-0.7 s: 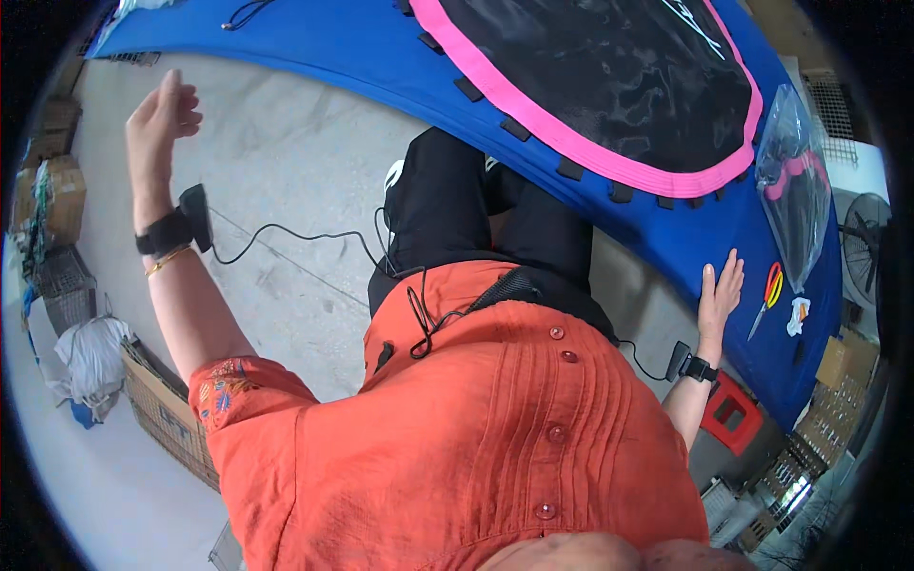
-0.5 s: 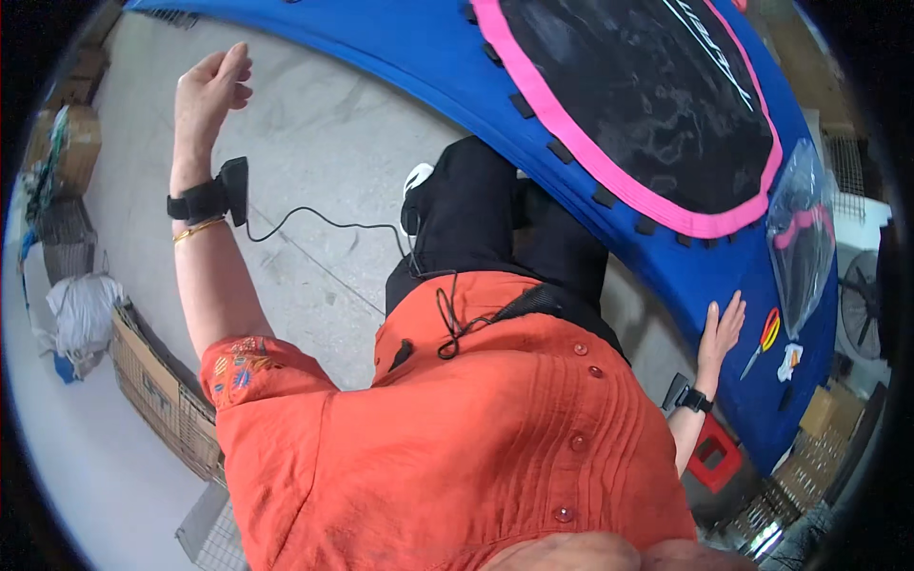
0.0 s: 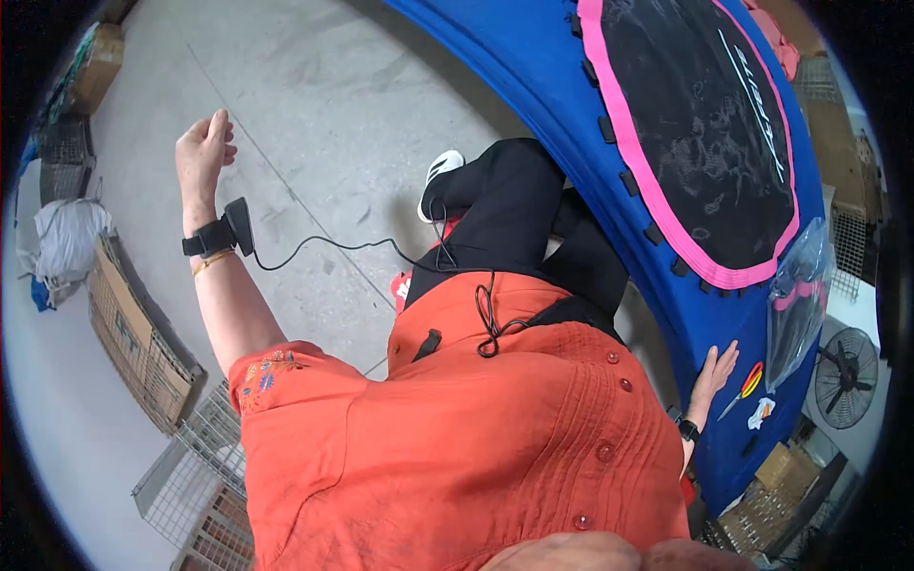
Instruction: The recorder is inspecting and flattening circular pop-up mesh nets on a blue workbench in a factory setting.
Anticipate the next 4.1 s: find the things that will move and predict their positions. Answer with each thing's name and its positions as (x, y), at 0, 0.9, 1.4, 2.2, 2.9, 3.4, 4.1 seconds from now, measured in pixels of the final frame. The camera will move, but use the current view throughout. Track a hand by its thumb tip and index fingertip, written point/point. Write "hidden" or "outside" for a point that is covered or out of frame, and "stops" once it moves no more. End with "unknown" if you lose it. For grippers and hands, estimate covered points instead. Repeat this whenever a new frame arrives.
left hand: (224, 109)/(230, 125) (332, 39)/(323, 54) (522, 30)/(512, 13) (496, 64)/(522, 39) (489, 58)/(522, 45) (492, 53)/(515, 44) (496, 47)/(491, 34)

